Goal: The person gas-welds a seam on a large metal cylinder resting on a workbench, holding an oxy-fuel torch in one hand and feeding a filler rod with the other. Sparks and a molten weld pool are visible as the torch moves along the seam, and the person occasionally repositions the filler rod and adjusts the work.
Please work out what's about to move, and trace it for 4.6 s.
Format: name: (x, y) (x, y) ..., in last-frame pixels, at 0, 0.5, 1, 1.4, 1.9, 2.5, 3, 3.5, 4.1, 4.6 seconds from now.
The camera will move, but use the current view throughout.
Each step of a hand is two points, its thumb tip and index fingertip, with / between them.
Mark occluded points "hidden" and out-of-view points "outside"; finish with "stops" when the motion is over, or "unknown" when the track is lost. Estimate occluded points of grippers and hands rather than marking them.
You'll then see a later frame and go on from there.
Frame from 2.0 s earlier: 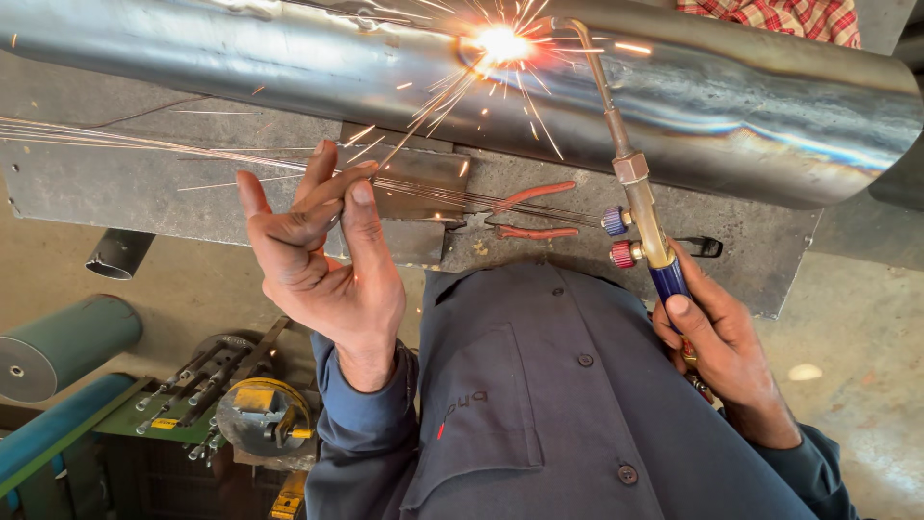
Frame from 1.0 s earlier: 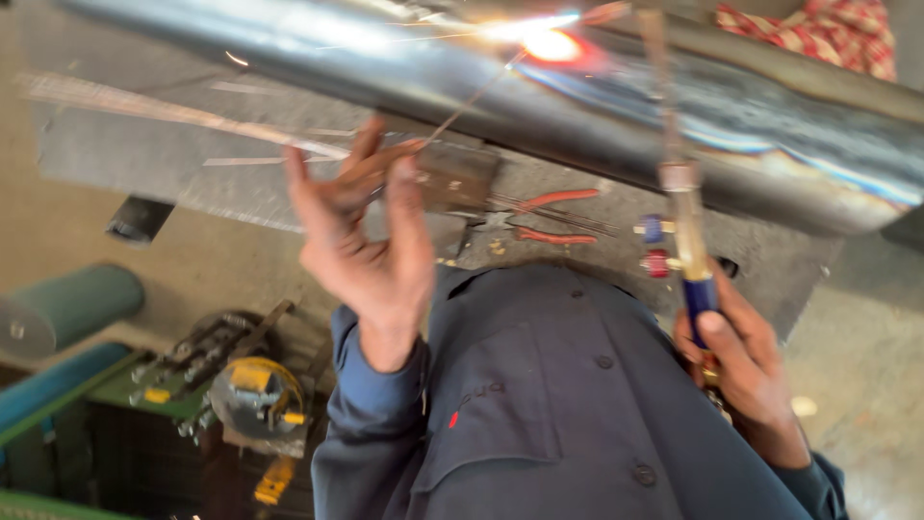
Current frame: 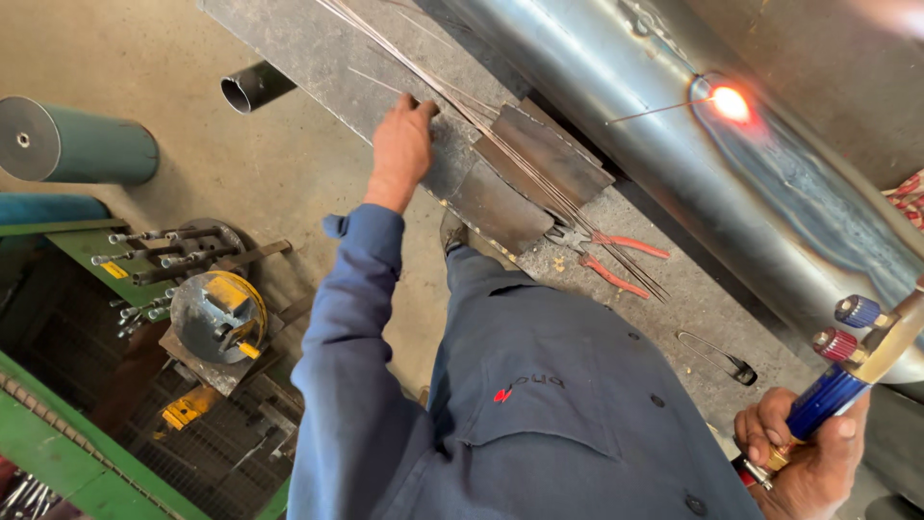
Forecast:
gas welding torch with blue handle: (898, 335) (907, 340) (896, 296) (847, 275) (751, 304) (724, 324) (725, 330) (725, 334) (726, 334) (747, 333)
long filler rod: (440, 110) (387, 132) (257, 145) (425, 176) (322, 248) (384, 286) (392, 278) (389, 281) stops
left hand: (429, 125)/(438, 100) (385, 125)/(393, 119) (228, 123)/(256, 148) (418, 166)/(432, 165) (374, 202)/(356, 211) (478, 223)/(451, 237) (486, 211)/(455, 226) (484, 217)/(451, 228) (490, 216)/(456, 229) (496, 212)/(467, 224)
right hand: (858, 428)/(828, 366) (860, 438)/(829, 383) (857, 404)/(819, 339) (819, 394)/(816, 323) (751, 410)/(755, 340) (734, 425)/(736, 355) (736, 430)/(740, 361) (740, 433)/(741, 364) (740, 432)/(741, 363) (751, 433)/(755, 360)

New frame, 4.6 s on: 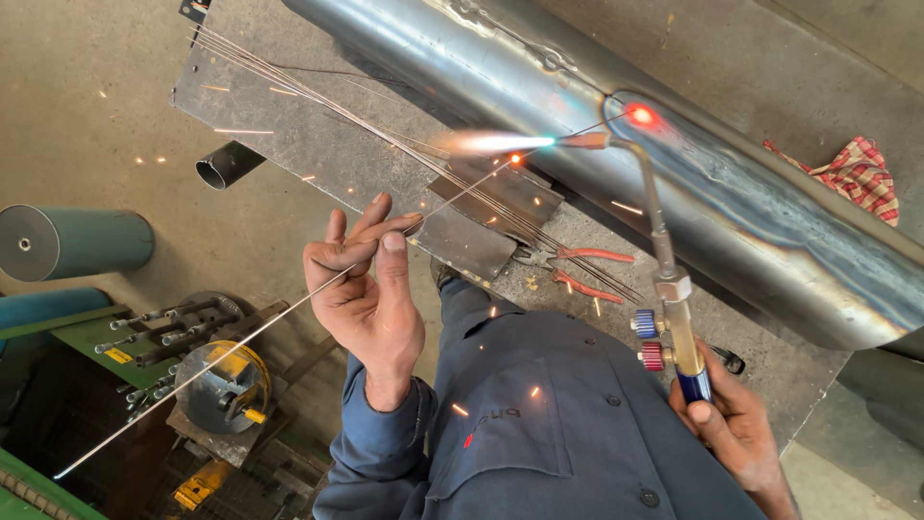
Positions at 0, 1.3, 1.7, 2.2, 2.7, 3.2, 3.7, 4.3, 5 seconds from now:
gas welding torch with blue handle: (677, 313) (692, 280) stops
short filler rod: (573, 134) (609, 136) (613, 134) stops
long filler rod: (296, 305) (358, 259) (362, 258) (363, 259) (373, 255) stops
left hand: (395, 234)/(370, 248) (382, 233)/(342, 257) (392, 230)/(345, 254) (387, 235)/(340, 256) (387, 234)/(335, 255) (386, 236)/(337, 257) (396, 235)/(344, 252) (400, 233)/(351, 254) (402, 230)/(353, 254)
right hand: (692, 406)/(691, 339) (709, 371)/(706, 327) (710, 369)/(707, 324) (711, 371)/(709, 327) (715, 371)/(711, 326) stops

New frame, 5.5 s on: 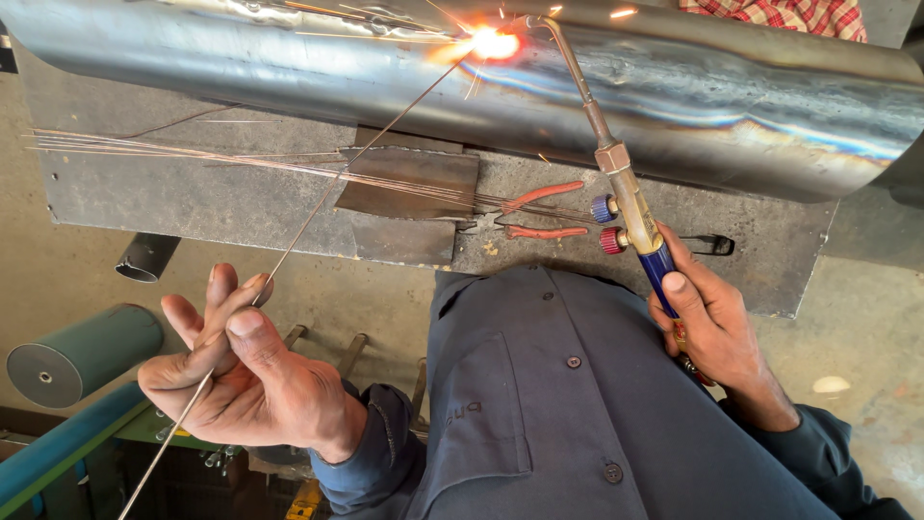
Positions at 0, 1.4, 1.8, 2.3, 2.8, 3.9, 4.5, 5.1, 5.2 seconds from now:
gas welding torch with blue handle: (624, 186) (629, 187) (625, 184) (620, 182) (617, 182) (621, 182) (613, 176) stops
short filler rod: (406, 111) (401, 113) (393, 115) (395, 111) (390, 107) (395, 108) (386, 103) (379, 99) (379, 99)
long filler rod: (232, 341) (234, 339) (231, 335) (228, 335) (225, 331) (232, 329) (226, 325) (220, 318) (221, 317)
left hand: (239, 309)/(208, 348) (243, 304)/(217, 339) (242, 299)/(216, 338) (241, 294)/(212, 332) (242, 287)/(212, 323) (252, 281)/(226, 318) (250, 273)/(222, 303) (245, 261)/(221, 296) (246, 262)/(222, 297)
right hand: (669, 276)/(655, 227) (674, 278)/(657, 227) (668, 275)/(653, 225) (666, 272)/(651, 223) (663, 272)/(649, 223) (667, 272)/(652, 223) (659, 266)/(645, 218) stops

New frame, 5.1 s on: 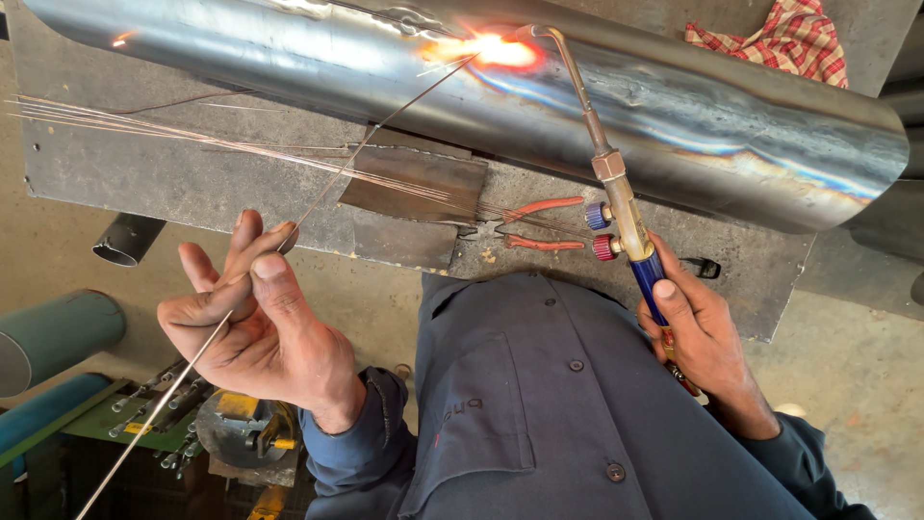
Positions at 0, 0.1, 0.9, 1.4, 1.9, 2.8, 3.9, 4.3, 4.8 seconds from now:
gas welding torch with blue handle: (619, 194) (619, 192) (618, 191) (617, 192) (615, 190) (617, 190) (610, 188) (635, 186) (640, 189)
long filler rod: (234, 308) (235, 307) (239, 303) (238, 300) (237, 299) (243, 296) (237, 292) (237, 291) (238, 279)
left hand: (266, 250)/(234, 284) (267, 251)/(235, 285) (272, 243)/(245, 278) (272, 239)/(245, 275) (273, 237)/(246, 273) (277, 232)/(255, 267) (275, 223)/(257, 260) (276, 229)/(254, 265) (268, 233)/(250, 247)
right hand: (661, 284)/(648, 237) (660, 283)/(647, 235) (658, 279)/(644, 233) (658, 281)/(642, 233) (656, 280)/(641, 232) (655, 280)/(642, 232) (651, 276)/(638, 228) (681, 282)/(654, 230) (677, 291)/(654, 235)

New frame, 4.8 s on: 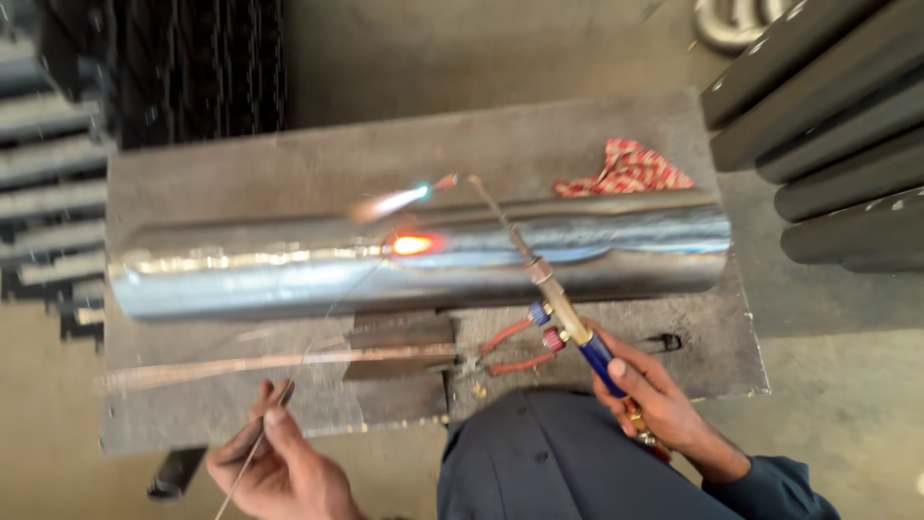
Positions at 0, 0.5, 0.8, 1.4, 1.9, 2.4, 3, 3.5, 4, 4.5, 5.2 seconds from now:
gas welding torch with blue handle: (553, 295) (576, 277) (582, 289) (516, 348) (485, 330) (496, 321) (521, 327) (530, 317) (526, 317) stops
short filler rod: (357, 283) (354, 282) (352, 282) (346, 292) (347, 286) (355, 293) (350, 302) (351, 294) (353, 287) stops
long filler rod: (251, 455) (266, 432) (269, 440) (272, 450) (282, 409) (259, 487) outside outside (223, 515) (223, 507) (226, 494)
left hand: (271, 411)/(261, 428) (236, 436)/(243, 424) (282, 416)/(313, 410) (311, 464)/(284, 418) (330, 443)/(315, 412) (289, 471)/(262, 444) (271, 473)/(262, 476) (246, 482)/(230, 511) (235, 474)/(219, 512) (225, 474)/(206, 512) (229, 464)/(209, 500)
right hand: (613, 364)/(585, 325) (636, 356)/(605, 313) (649, 371)/(616, 324) (552, 454)/(542, 394) (531, 424)/(514, 365) (548, 392)/(533, 347) (570, 401)/(560, 355) (577, 385)/(566, 343) (576, 381)/(563, 342) stops

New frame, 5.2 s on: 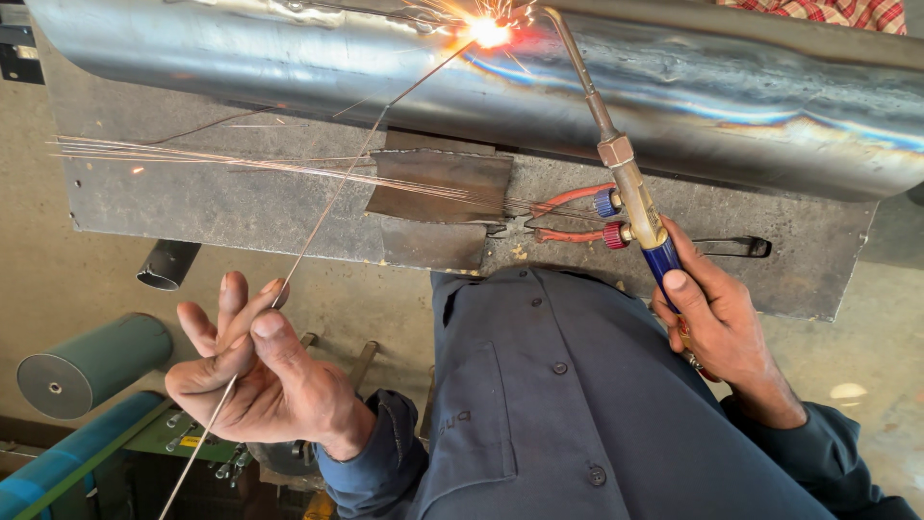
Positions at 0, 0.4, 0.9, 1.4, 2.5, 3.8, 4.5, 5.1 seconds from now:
gas welding torch with blue handle: (628, 179) (627, 179) (625, 176) (622, 176) (623, 171) (617, 168) (614, 164) (622, 165)
short filler rod: (429, 74) (421, 74) (422, 68) (421, 66) (412, 63) (404, 53) stops
long filler rod: (254, 344) (251, 338) (249, 335) (248, 329) (247, 319) (240, 310) (237, 301) (242, 298)
left hand: (256, 311)/(230, 345) (253, 306)/(231, 341) (253, 300)/(228, 338) (256, 294)/(231, 335) (251, 285)/(230, 326) (251, 272)/(229, 312) (250, 263)/(227, 304) (255, 261)/(233, 300)
right hand: (669, 275)/(660, 221) (667, 274)/(659, 220) (666, 271)/(658, 217) (665, 272)/(656, 217) (665, 269)/(655, 213) (659, 264)/(650, 211) (657, 260)/(645, 207) (664, 263)/(655, 208)

